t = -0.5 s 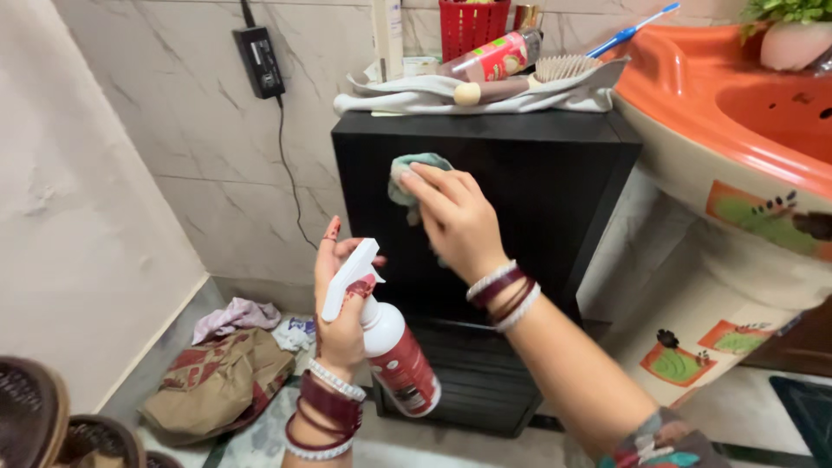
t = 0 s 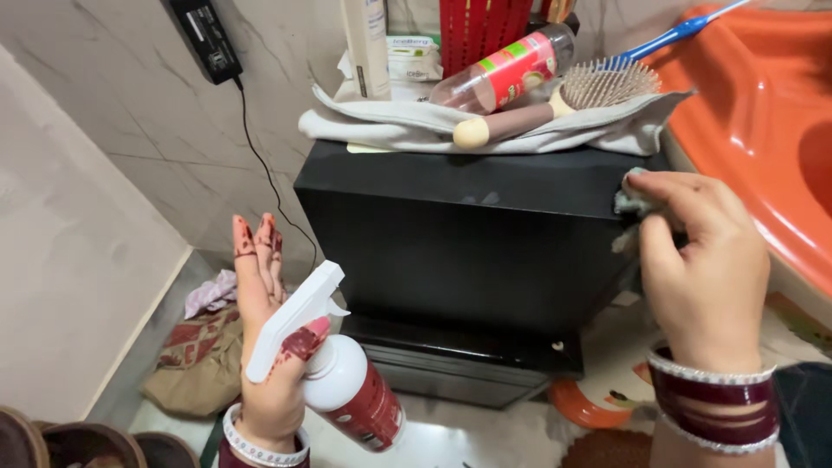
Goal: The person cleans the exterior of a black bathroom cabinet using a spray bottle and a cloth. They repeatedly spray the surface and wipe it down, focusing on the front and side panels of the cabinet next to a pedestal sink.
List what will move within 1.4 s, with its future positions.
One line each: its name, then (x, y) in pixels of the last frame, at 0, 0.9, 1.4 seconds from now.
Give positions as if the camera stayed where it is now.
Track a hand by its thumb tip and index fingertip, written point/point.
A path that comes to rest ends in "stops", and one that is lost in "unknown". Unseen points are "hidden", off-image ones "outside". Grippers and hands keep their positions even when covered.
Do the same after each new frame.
red and white spray bottle: (341, 381) (277, 394) (154, 385)
small grey-green cloth: (633, 198) (457, 190) (328, 189)
left hand: (321, 319)/(241, 223) (259, 284)/(206, 178) (139, 272)/(86, 164)
right hand: (655, 216)/(636, 183) (462, 225)/(479, 163) (334, 222)/(342, 158)

